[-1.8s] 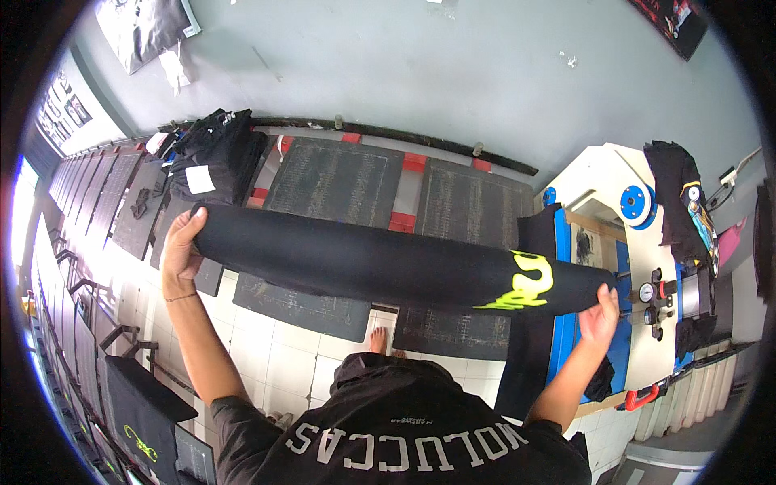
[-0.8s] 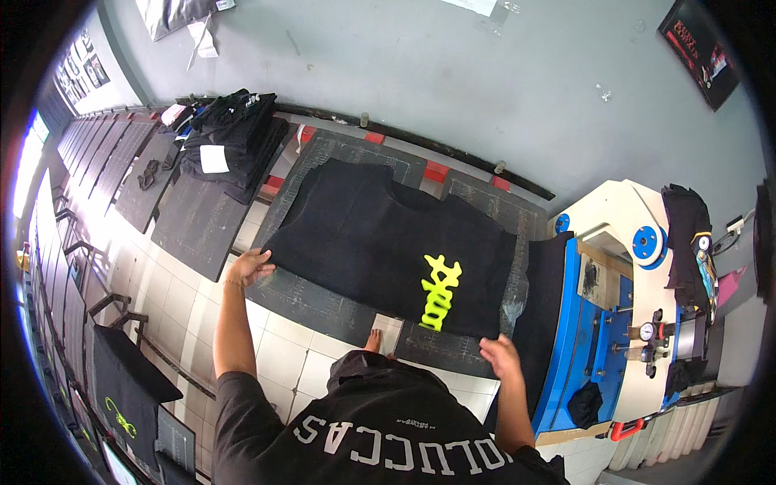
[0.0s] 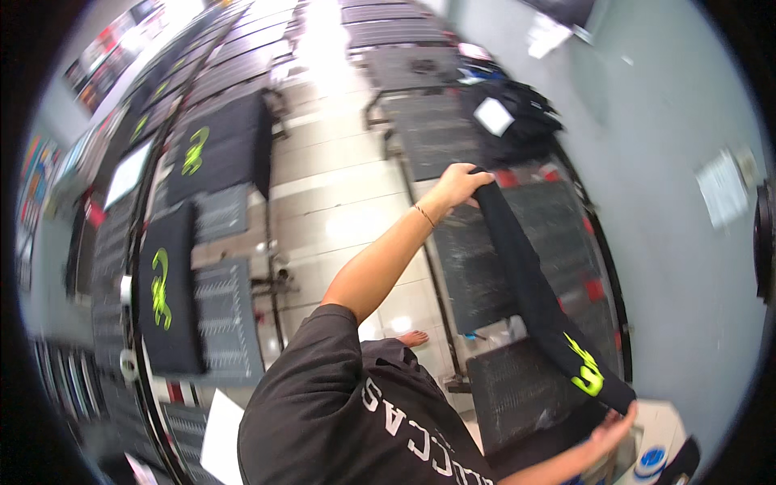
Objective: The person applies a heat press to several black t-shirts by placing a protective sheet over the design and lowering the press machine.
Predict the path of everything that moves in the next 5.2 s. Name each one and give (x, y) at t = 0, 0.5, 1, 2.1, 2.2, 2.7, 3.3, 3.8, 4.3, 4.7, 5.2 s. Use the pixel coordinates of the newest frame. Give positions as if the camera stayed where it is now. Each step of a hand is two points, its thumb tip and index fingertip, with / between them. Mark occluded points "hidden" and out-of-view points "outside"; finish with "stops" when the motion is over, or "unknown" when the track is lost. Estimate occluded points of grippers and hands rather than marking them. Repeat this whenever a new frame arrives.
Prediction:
black t-shirt with neon lettering: (533, 297) (358, 320) (314, 181) (324, 42) (303, 34) (280, 22) (233, 43) (249, 65) (246, 67) (246, 67) hidden
left hand: (487, 177)/(484, 184) (215, 258)/(232, 258) (163, 191)/(173, 183) (242, 46)/(249, 48) (229, 53)/(236, 53) (216, 41)/(220, 43) (192, 53)/(195, 55) (264, 72)/(266, 74) (279, 73)/(279, 77) (284, 96)/(285, 100) (303, 149)/(304, 160)
right hand: (635, 403)/(631, 395) (645, 263)/(627, 259) (575, 157)/(565, 157) (484, 23)/(478, 32) (452, 1)/(445, 9) outside outside (275, 33)/(277, 33) (265, 55)/(261, 53) (273, 82)/(263, 83) (285, 147)/(279, 158)

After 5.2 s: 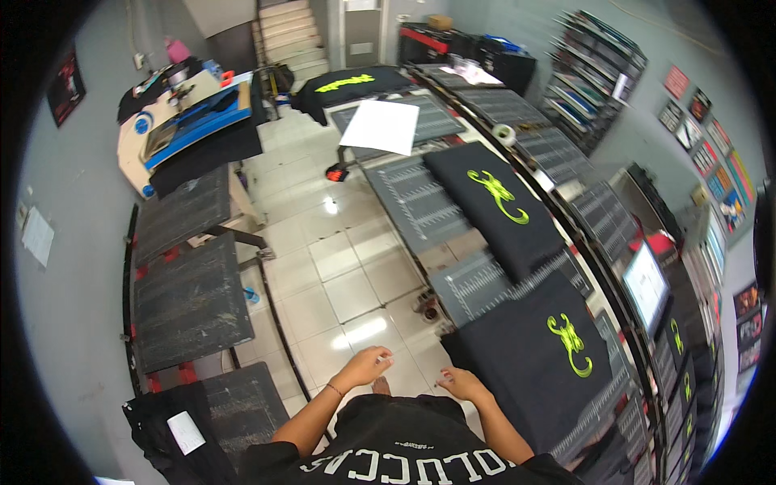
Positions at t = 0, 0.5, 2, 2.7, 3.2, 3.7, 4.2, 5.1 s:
black t-shirt with neon lettering: (209, 158) (209, 158) (209, 135) (206, 99) (202, 95) (178, 109) (126, 193) (165, 219)
white protective sheet: hidden hidden (207, 159) (207, 159) (206, 145) hidden hidden (185, 257)
blue and cream heat press head with red handle: (188, 115) (188, 115) (198, 95) (200, 85) (193, 102) stops
left hand: (392, 362)/(389, 355) (324, 280)/(324, 283) (256, 171)/(258, 174) (232, 148)/(231, 154) (222, 134)/(219, 139) (136, 171)/(130, 178) (70, 299)/(72, 302) (269, 371)/(279, 369)
right hand: (438, 382)/(444, 371) (357, 255)/(358, 252) (225, 72)/(228, 74) (226, 72)/(225, 66) (251, 99)/(249, 104) (182, 51)/(175, 55) (120, 108)/(120, 109) (240, 202)/(244, 200)

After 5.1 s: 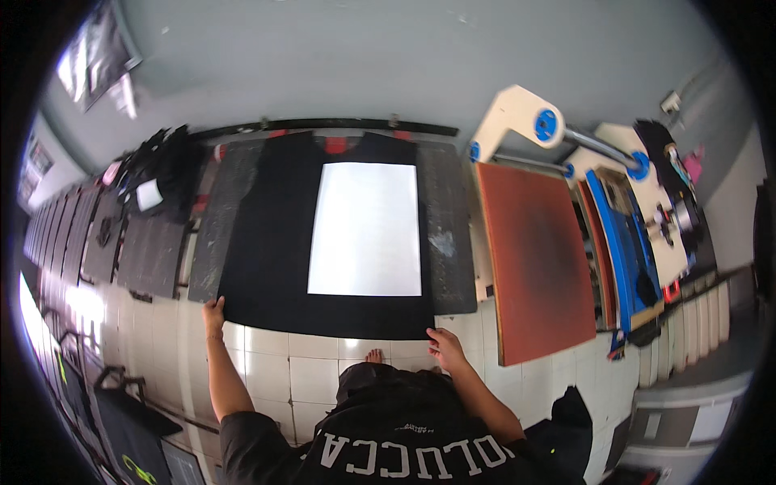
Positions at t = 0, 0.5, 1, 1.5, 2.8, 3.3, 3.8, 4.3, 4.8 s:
black t-shirt with neon lettering: (325, 236) (347, 273) stops
black t-shirt with neon lettering: (564, 436) (564, 436) (514, 467) (509, 465) (597, 252) (524, 122) (457, 257) (453, 263) (443, 241)
white protective sheet: (366, 229) (344, 245) stops
left hand: (220, 297)/(219, 307) (270, 245)/(261, 237) (516, 414)/(517, 412) (494, 425)/(488, 424) (561, 80)/(574, 89) (387, 102)/(396, 53) (411, 355)/(420, 355) (397, 373)/(406, 372) (484, 336)/(479, 337)
right hand: (427, 330)/(430, 334) (470, 368)/(461, 367) outside (481, 479)/(478, 480) unknown

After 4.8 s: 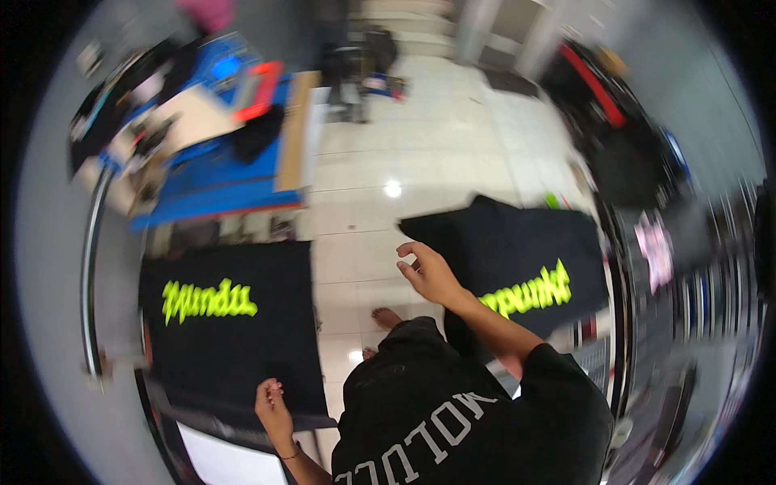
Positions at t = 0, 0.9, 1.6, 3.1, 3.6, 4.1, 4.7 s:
white protective sheet: (230, 462) (230, 462) (230, 462) (230, 462) (230, 462) (230, 462) (198, 362)
white protective sheet: hidden (542, 359) (252, 324) (213, 229) hidden hidden hidden
blue and cream heat press head with red handle: (200, 139) (200, 139) (200, 139) (209, 146) (205, 151) (207, 148) (179, 155)
left hand: (276, 386)/(281, 385) (470, 365)/(461, 334) (224, 366)/(229, 363) (245, 286)/(242, 284) (274, 306)/(274, 303) (262, 402)/(263, 406) (256, 413)/(254, 407)
right hand: (404, 264)/(406, 254) (534, 319)/(533, 317) (268, 68)/(269, 51) (272, 66)/(259, 49) (275, 66)/(258, 53) (278, 66)/(266, 55) (244, 382)/(230, 379)

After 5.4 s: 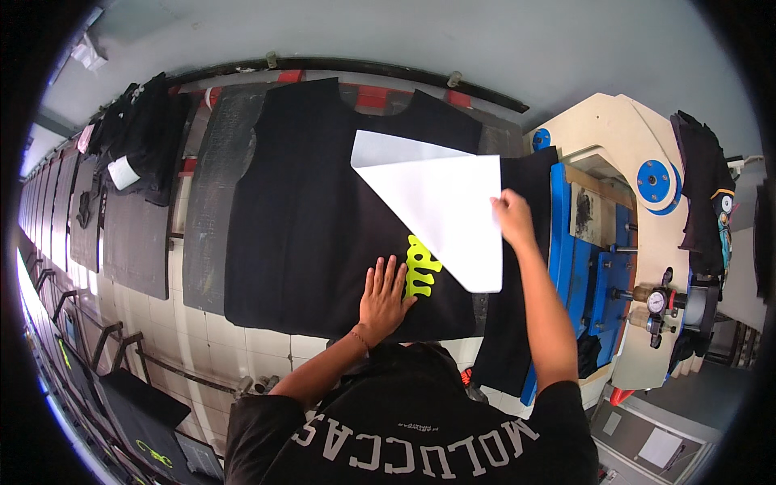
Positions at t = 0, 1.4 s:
white protective sheet: (443, 206) (408, 462)
left hand: (415, 297)/(402, 265) (330, 390)/(324, 378)
right hand: (494, 198)/(503, 208) (361, 417)/(359, 409)

